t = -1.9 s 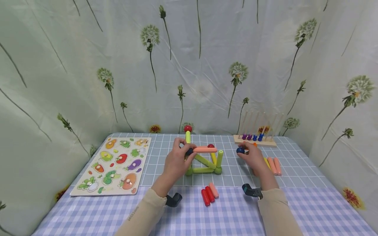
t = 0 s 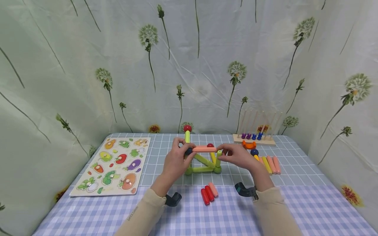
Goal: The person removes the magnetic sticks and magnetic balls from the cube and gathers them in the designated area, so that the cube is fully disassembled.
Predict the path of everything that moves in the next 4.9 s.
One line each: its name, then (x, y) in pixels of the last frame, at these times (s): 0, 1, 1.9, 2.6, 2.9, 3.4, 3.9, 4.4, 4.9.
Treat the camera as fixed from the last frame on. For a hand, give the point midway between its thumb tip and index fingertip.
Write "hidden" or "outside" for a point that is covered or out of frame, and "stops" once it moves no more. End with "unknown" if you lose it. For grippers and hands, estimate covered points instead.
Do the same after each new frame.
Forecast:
long light green magnetic stick: (219, 159) (227, 160) (228, 162) (233, 164) (241, 162) (249, 166) stops
right hand: (216, 157) (228, 157) (230, 160) (231, 159) (237, 156) (240, 157) (213, 150) (210, 144) (207, 152)

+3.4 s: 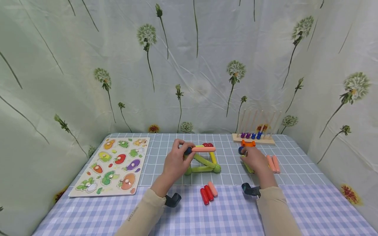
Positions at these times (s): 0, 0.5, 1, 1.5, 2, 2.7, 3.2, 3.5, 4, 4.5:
long pink magnetic stick: (204, 149) (204, 149) (204, 149) (203, 150) (219, 146) (240, 158) (243, 164) (244, 166) stops
right hand: (239, 157) (212, 149) (209, 144) (207, 152) (218, 144) (234, 151) (236, 157) (236, 160) (237, 159) (214, 156)

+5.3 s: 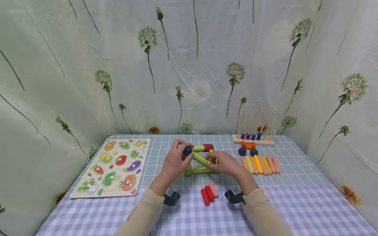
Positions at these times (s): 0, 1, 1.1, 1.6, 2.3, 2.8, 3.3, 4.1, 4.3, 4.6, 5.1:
short light green magnetic stick: hidden (221, 160) (224, 162) (227, 166) (234, 163) (227, 173) (225, 184) (216, 189) stops
right hand: (204, 166) (218, 160) (221, 162) (224, 165) (230, 164) (222, 172) (221, 182) (210, 171) (205, 165) (203, 166) (201, 169)

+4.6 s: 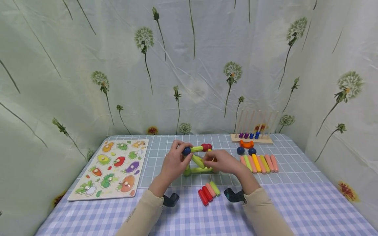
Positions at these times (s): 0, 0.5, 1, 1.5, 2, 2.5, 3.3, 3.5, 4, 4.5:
long light green magnetic stick: (199, 161) (200, 161) (202, 157) (210, 153) (228, 153) (233, 161) (237, 166) (238, 167) (240, 169) (240, 161)
right hand: (201, 166) (200, 169) (206, 163) (214, 154) (224, 147) (231, 153) (230, 163) (232, 165) (234, 166) (223, 162)

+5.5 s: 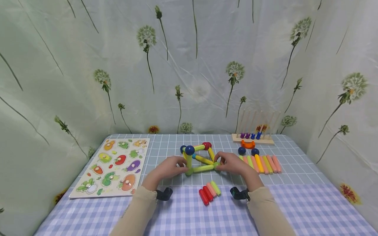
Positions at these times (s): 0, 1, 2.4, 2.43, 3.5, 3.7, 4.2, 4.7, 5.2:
dark blue magnetic ball: (190, 150) (208, 149) (216, 144) (216, 144) (218, 149) stops
left hand: (187, 170) (194, 172) (189, 160) (189, 160) (188, 160) (187, 159) (186, 167) stops
right hand: (214, 167) (213, 158) (207, 167) (207, 167) (207, 169) (207, 168) (207, 167) (208, 167) (213, 156)

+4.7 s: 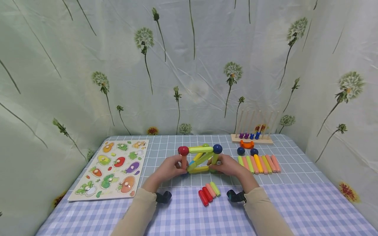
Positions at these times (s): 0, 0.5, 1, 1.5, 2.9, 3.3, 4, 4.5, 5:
dark blue magnetic ball: (217, 149) (217, 148) (217, 150) (217, 151) (220, 146) (226, 143) (233, 150) (232, 151) (233, 146)
long light green magnetic stick: (203, 159) (203, 158) (203, 158) (203, 158) (234, 203) stops
left hand: (185, 171) (186, 169) (190, 155) stops
right hand: (207, 167) (212, 157) (210, 151) (209, 152) (211, 148) (218, 144) (228, 150) (230, 153) (228, 158)

